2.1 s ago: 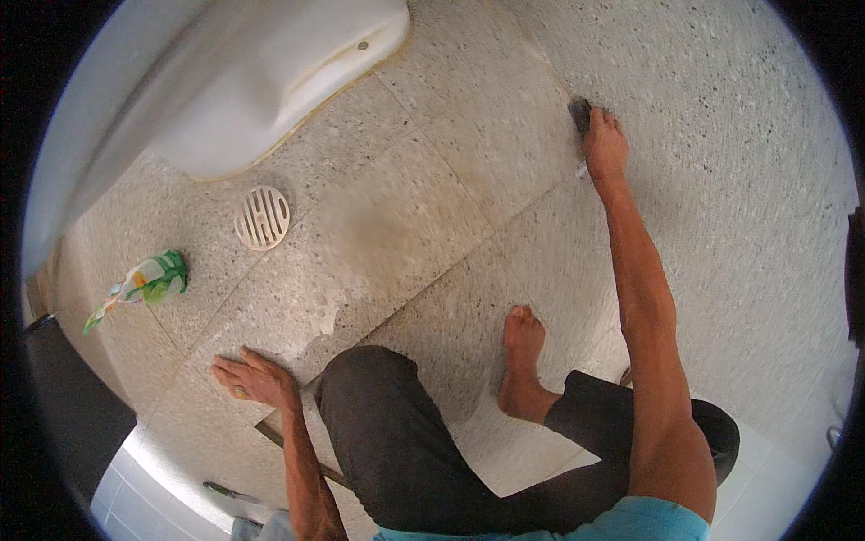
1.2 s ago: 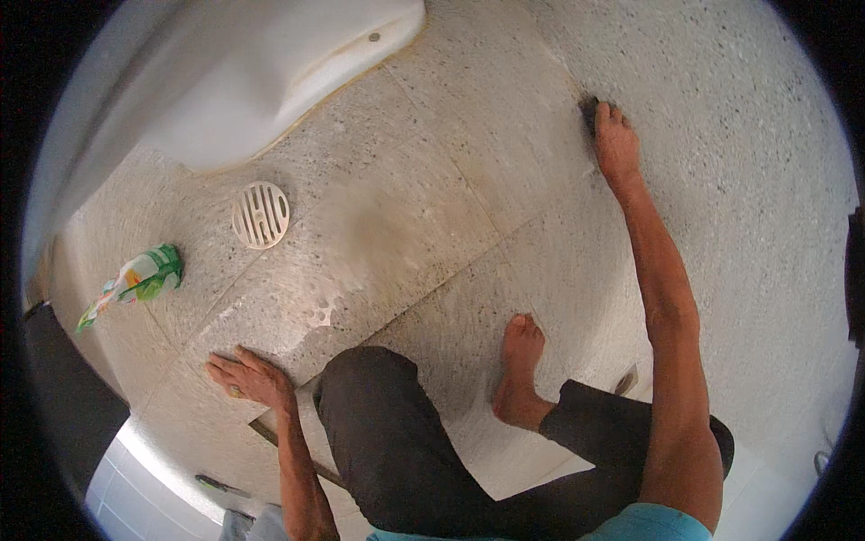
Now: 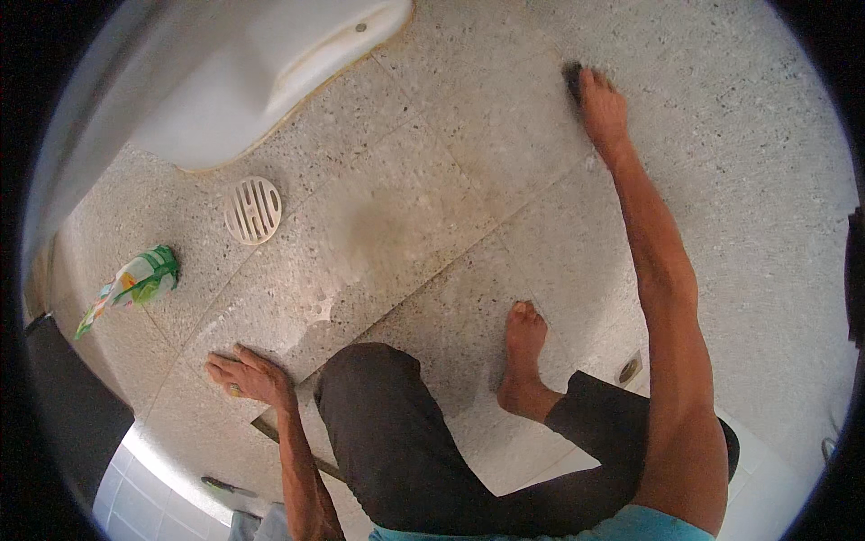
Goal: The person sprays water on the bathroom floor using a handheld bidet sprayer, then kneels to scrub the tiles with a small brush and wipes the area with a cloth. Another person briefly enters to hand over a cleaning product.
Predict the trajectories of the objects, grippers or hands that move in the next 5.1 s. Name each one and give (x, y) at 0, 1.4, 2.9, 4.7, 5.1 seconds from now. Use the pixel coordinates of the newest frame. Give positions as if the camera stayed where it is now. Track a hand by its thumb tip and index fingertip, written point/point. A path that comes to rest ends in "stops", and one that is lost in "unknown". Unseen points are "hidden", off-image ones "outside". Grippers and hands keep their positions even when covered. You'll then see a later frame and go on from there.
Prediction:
small black scrub brush: (574, 81) (589, 128) (470, 127) (603, 151) (604, 214)
left hand: (237, 347)/(210, 356) (241, 342)/(211, 351) (250, 335)/(219, 345) (243, 338)/(214, 350) (238, 332)/(210, 343)
right hand: (588, 92)/(587, 77) (582, 145)/(598, 131) (466, 136)/(479, 106) (596, 155)/(601, 141) (600, 225)/(606, 207)

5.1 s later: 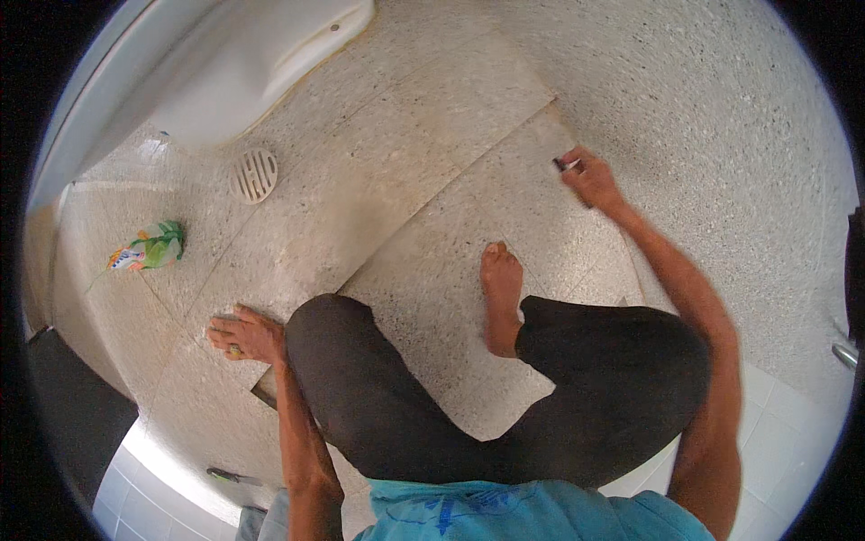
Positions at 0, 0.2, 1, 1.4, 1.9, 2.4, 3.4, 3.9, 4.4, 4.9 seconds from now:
small black scrub brush: (565, 165) (488, 190) (585, 188) (552, 168) (588, 186) (613, 243) (580, 207) (495, 165) (451, 202) (429, 256)
left hand: (237, 305)/(211, 321) (232, 306)/(206, 322) (222, 311)/(199, 326) (221, 309)/(197, 325) (220, 311)/(197, 325) (220, 309)/(196, 324) (226, 308)/(201, 326) (228, 308)/(203, 326) (232, 307)/(207, 324) (240, 306)/(214, 321)
right hand: (562, 175)/(566, 160) (495, 202)/(498, 186) (573, 186)/(582, 174) (547, 186)/(553, 157) (584, 199)/(589, 181) (602, 242)/(613, 232) (567, 212)/(577, 192) (512, 181)/(503, 162) (459, 216)/(457, 187) (447, 260)/(425, 242)

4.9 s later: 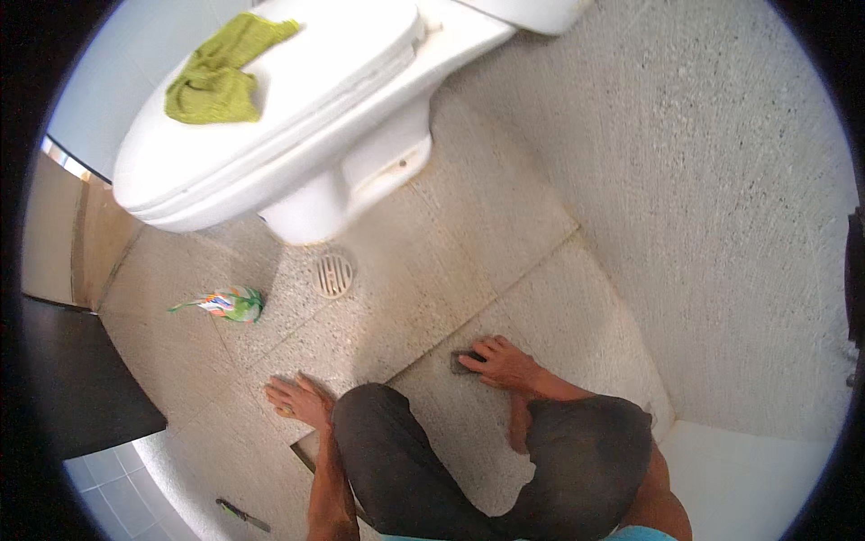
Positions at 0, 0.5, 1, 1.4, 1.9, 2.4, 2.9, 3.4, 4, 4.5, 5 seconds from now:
yellow-green cloth: (220, 74) (220, 74) (220, 74) (382, 78) (595, 227) (513, 248) (480, 255) (519, 235) (528, 237) (531, 246) (539, 251)
right hand: (483, 368)/(465, 351) (458, 235)/(444, 226) (305, 37)/(277, 27) outside (617, 174)/(601, 177) (509, 208)/(505, 196) (494, 244)/(486, 224) (528, 184)/(529, 170) (541, 200)/(539, 180) (556, 216)/(553, 197) (564, 225)/(564, 206)

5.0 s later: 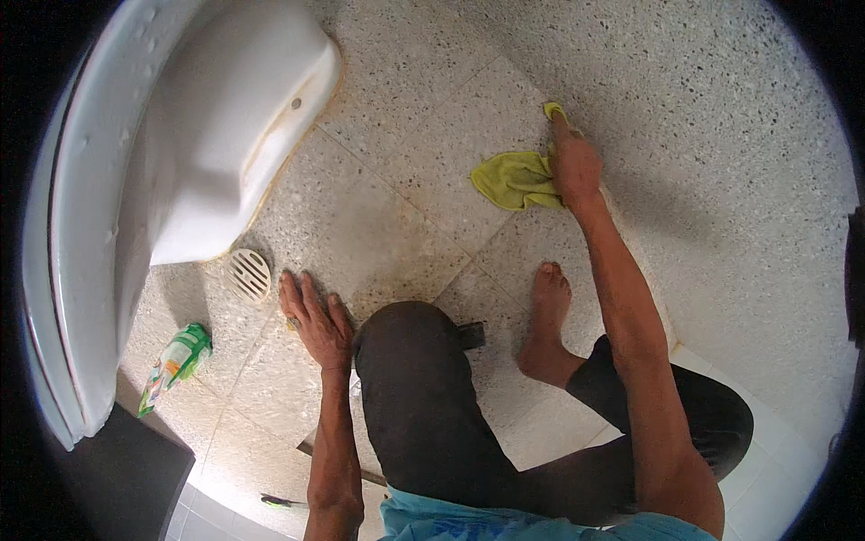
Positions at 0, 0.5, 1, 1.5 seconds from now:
yellow-green cloth: (523, 176) (531, 184) (448, 80) (408, 43)
right hand: (557, 135)/(554, 107) (563, 156)/(566, 125) (394, 80)/(390, 42) (406, 33)/(404, 14)

